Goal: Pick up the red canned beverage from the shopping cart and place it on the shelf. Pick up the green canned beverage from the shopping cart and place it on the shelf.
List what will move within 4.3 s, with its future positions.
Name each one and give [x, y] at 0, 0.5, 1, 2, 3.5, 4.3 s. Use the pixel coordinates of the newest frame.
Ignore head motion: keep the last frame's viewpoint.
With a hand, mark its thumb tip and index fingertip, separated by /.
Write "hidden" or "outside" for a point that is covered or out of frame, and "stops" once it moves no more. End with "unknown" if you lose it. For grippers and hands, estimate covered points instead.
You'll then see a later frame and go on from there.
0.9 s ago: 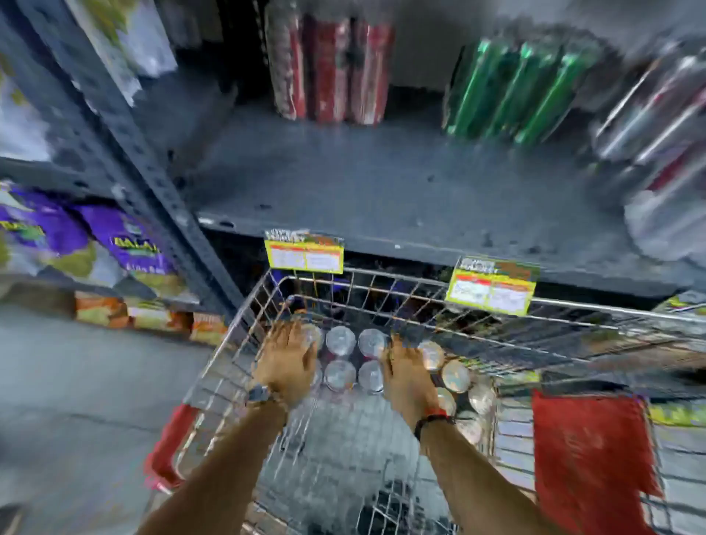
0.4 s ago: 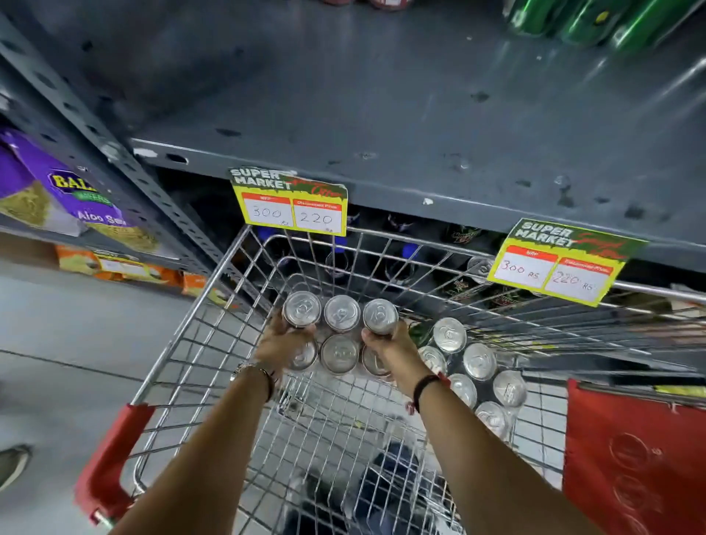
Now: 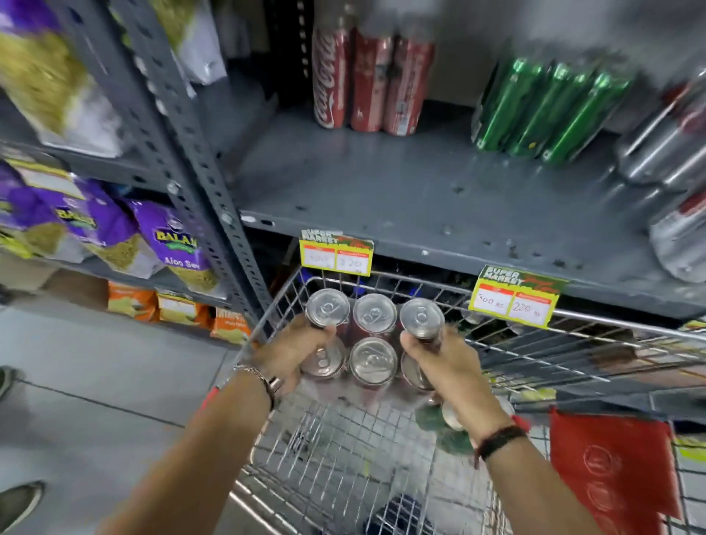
red cola can six-pack: [373, 344] [371, 172] [362, 156] [326, 162] stops
green soda can six-pack: [455, 425] [455, 425] [455, 425] [459, 403] [572, 168] [556, 196]
left hand: [338, 332]/[340, 321] [306, 127]/[325, 129] [326, 101]/[334, 102] [448, 385]/[436, 365] [554, 117]/[532, 134] [506, 251]/[480, 207]
right hand: [398, 329]/[416, 325] [413, 97]/[442, 113] [400, 86]/[419, 101] [473, 418]/[485, 414] [635, 134]/[630, 135] [563, 264]/[603, 233]

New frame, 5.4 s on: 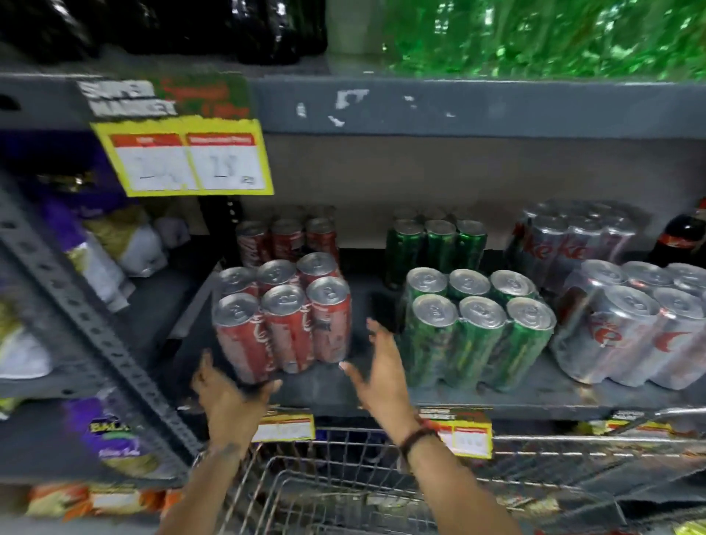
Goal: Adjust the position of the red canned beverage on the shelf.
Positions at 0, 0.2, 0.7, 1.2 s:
left hand: [282, 380]/[217, 353] [272, 377]/[239, 349] [253, 383]/[228, 350] [251, 386]/[227, 354]
right hand: [339, 362]/[364, 321] [322, 362]/[340, 319] [308, 383]/[334, 348] [307, 386]/[334, 355]

